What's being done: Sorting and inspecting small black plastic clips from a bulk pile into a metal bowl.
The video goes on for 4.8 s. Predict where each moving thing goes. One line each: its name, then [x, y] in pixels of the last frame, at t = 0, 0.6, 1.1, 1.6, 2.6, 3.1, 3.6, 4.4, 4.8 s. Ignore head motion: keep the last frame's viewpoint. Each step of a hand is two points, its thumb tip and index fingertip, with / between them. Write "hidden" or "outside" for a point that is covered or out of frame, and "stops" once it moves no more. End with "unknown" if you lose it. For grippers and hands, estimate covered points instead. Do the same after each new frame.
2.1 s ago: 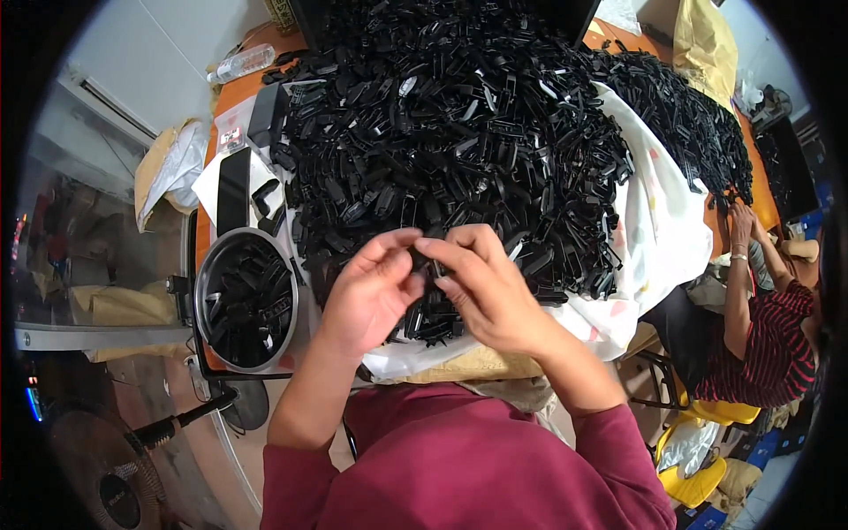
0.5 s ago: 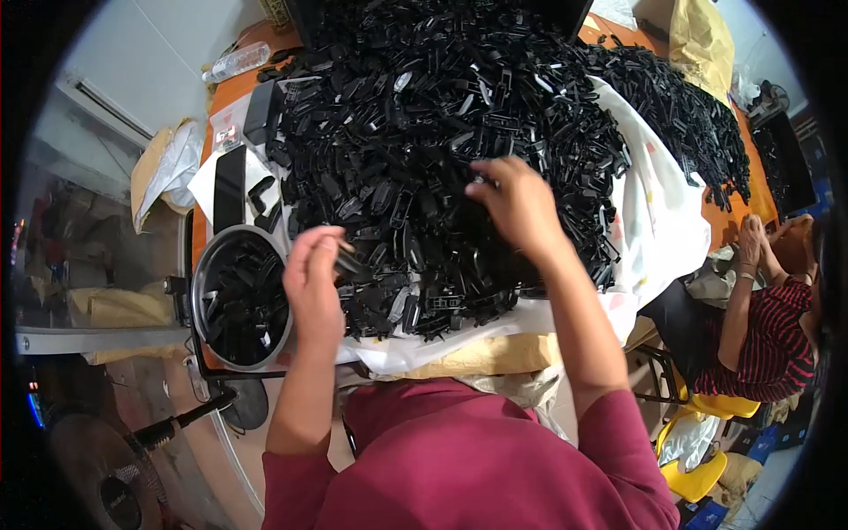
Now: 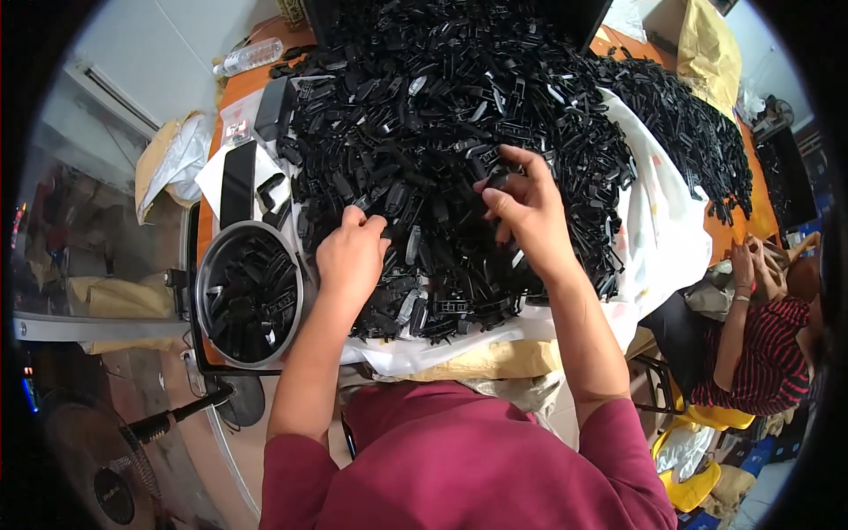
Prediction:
black plastic clip: hidden [453, 260] [452, 249] [439, 246] hidden hidden hidden hidden hidden
black plastic clip cover: [501, 175] [472, 235] [473, 253] hidden hidden hidden hidden hidden hidden
black plastic clip: hidden hidden hidden hidden hidden [452, 251] [451, 277] hidden hidden
left hand: [383, 242]/[378, 226] [430, 267]/[434, 251] [451, 264]/[440, 231] [443, 249]/[442, 232] [391, 265]/[377, 254] [452, 265]/[443, 240] [453, 291]/[448, 264] [363, 252]/[362, 246] [401, 310]/[392, 303]
right hand: [488, 192]/[497, 155] [474, 252]/[468, 220] [491, 266]/[486, 231] [463, 276]/[464, 243] [494, 203]/[500, 188] [473, 270]/[472, 239] [483, 296]/[474, 266] [511, 173]/[511, 159] [479, 228]/[472, 197]

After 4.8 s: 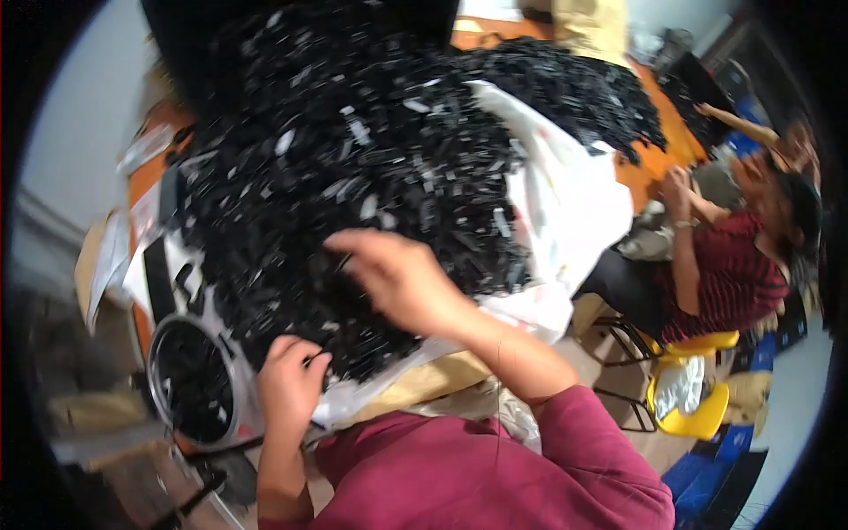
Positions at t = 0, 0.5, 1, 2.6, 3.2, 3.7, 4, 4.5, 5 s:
black plastic clip: [310, 360] [336, 307] [358, 321] hidden hidden hidden hidden hidden hidden
black plastic clip: hidden hidden hidden [304, 311] [329, 320] [349, 324] [344, 316] [307, 303] [299, 306]
left hand: [323, 359]/[314, 355] [346, 319]/[334, 290] [354, 333]/[342, 307] [310, 319]/[297, 316] [328, 329]/[312, 306] [343, 331]/[326, 314] [349, 332]/[333, 303] [280, 311]/[291, 291] [265, 313]/[279, 291]
right hand: [358, 267]/[340, 240] [378, 331]/[354, 306] [389, 331]/[368, 305] [329, 283]/[337, 266] [341, 321]/[336, 317] [365, 309]/[361, 312] [359, 313]/[352, 301] [314, 314]/[324, 302] [336, 251]/[337, 248]

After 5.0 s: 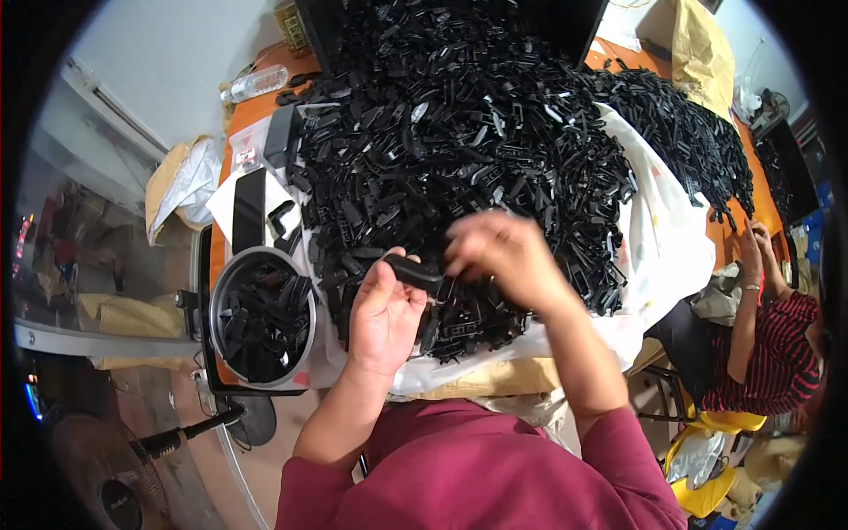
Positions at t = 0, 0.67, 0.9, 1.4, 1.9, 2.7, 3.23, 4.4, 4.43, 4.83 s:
black plastic clip: hidden hidden [416, 259] [445, 279] [462, 280] [445, 293] hidden hidden hidden hidden
black plastic clip cover: hidden [504, 200] [493, 207] [486, 247] [481, 282] hidden hidden hidden hidden hidden
black plastic clip: hidden hidden hidden hidden hidden hidden [386, 270] [452, 271] [450, 270] [464, 296]
black plastic clip cover: hidden hidden hidden hidden hidden hidden hidden [500, 243] [500, 246] [483, 297]
left hand: [376, 271]/[396, 253] [402, 263]/[391, 256] [417, 274]/[406, 272] [458, 292]/[448, 260] [464, 299]/[454, 269] [417, 285]/[438, 275] [383, 283]/[375, 276] [457, 290]/[452, 259] [457, 288]/[451, 258] [473, 315]/[465, 283]
right hand: [462, 230]/[460, 228] [508, 209]/[519, 203] [491, 218]/[507, 223] [501, 244]/[492, 228] [498, 263]/[501, 265] [459, 309]/[463, 294] [500, 204]/[507, 197] [494, 259]/[493, 236] [502, 255]/[502, 235] [491, 287]/[499, 283]

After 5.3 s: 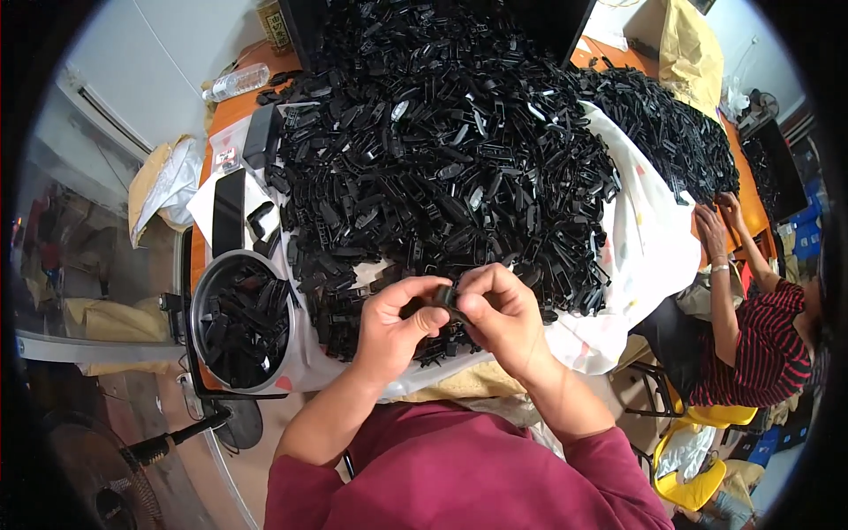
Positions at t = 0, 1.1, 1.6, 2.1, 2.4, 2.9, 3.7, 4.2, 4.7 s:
metal bowl: [241, 321] [244, 325] [242, 325] [242, 325] [242, 325] [243, 325] [308, 328] [577, 368] [533, 402]
batch of assembled black clips: [244, 326] [251, 329] [244, 331] [244, 331] [244, 331] [244, 332] [309, 336] [573, 373] hidden
tan woven sack: [470, 387] [470, 387] [505, 393] [543, 408] [526, 397] [496, 423] [520, 417] [539, 444] [540, 438]
left hand: [445, 316]/[445, 287] [207, 313]/[194, 302] [469, 398]/[479, 379] [480, 399]/[503, 357] [481, 411]/[484, 404] [515, 387]/[528, 369] [514, 410]/[526, 402] [498, 456]/[510, 453] [495, 464]/[501, 459]
right hand: [463, 300]/[463, 299] [437, 405]/[428, 378] [511, 410]/[511, 406] [526, 448]/[521, 430] [504, 355]/[499, 331] [293, 320]/[301, 311] [401, 324]/[384, 300] [605, 401]/[608, 384] [567, 425]/[564, 404]

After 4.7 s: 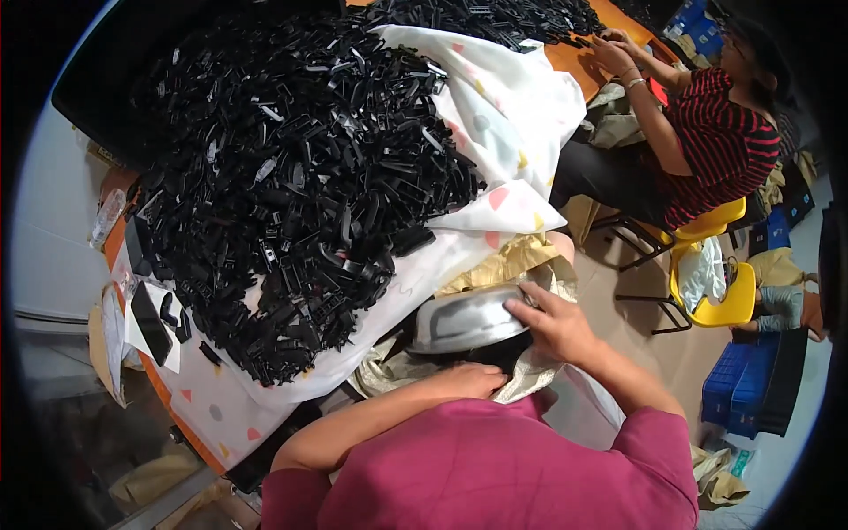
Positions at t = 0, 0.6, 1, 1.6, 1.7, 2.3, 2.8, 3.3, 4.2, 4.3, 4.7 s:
metal bowl: [472, 321] [325, 288] [191, 390] [194, 403] stops
tan woven sack: [510, 351] [513, 339] [519, 276] [404, 345] stops
black plastic clip: hidden hidden hidden hidden [284, 284] [284, 261] [299, 267] [303, 294] hidden hidden hidden
left hand: [497, 399]/[502, 390] [492, 359]/[495, 348] [442, 350]/[441, 335] [289, 285]/[274, 282] [290, 286]/[278, 287] [293, 277]/[273, 261] [302, 284]/[280, 259] [281, 301]/[285, 284] [282, 245]/[275, 247] [268, 245]/[263, 248] [279, 229]/[282, 219]
right hand: [537, 322]/[513, 303] [465, 310]/[448, 265] [218, 386]/[215, 360] [330, 222]/[324, 214] [322, 206]/[323, 192] [312, 266]/[291, 240] [333, 271]/[301, 251] [319, 306]/[317, 283] [314, 219]/[317, 210] [322, 178]/[333, 182] [320, 168]/[332, 168]

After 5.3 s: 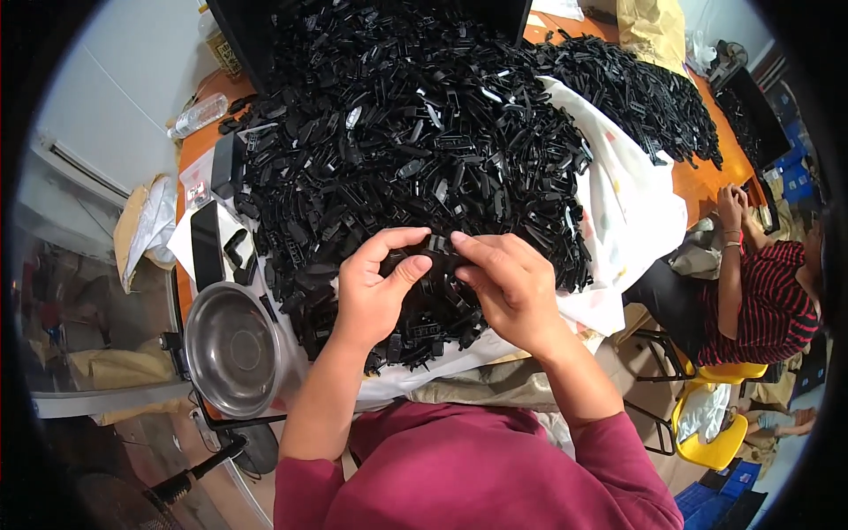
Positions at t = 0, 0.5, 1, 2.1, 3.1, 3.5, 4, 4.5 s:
black plastic clip: [439, 246] [444, 259] [416, 285] hidden hidden hidden hidden hidden
black plastic clip: hidden hidden hidden [407, 240] [431, 275] [436, 284] [240, 333] hidden
left hand: [432, 262]/[423, 234] [439, 277]/[436, 251] [386, 283]/[394, 264] [387, 260]/[395, 243] [428, 293]/[415, 262] [418, 285]/[424, 260] [248, 324]/[235, 312] [376, 250]/[379, 244]
right hand: [467, 266]/[462, 236] [452, 289]/[450, 260] [421, 301]/[421, 282] [425, 238]/[417, 226] [462, 291]/[449, 267] [447, 293]/[448, 259] [478, 218]/[473, 208] [471, 214]/[471, 205]

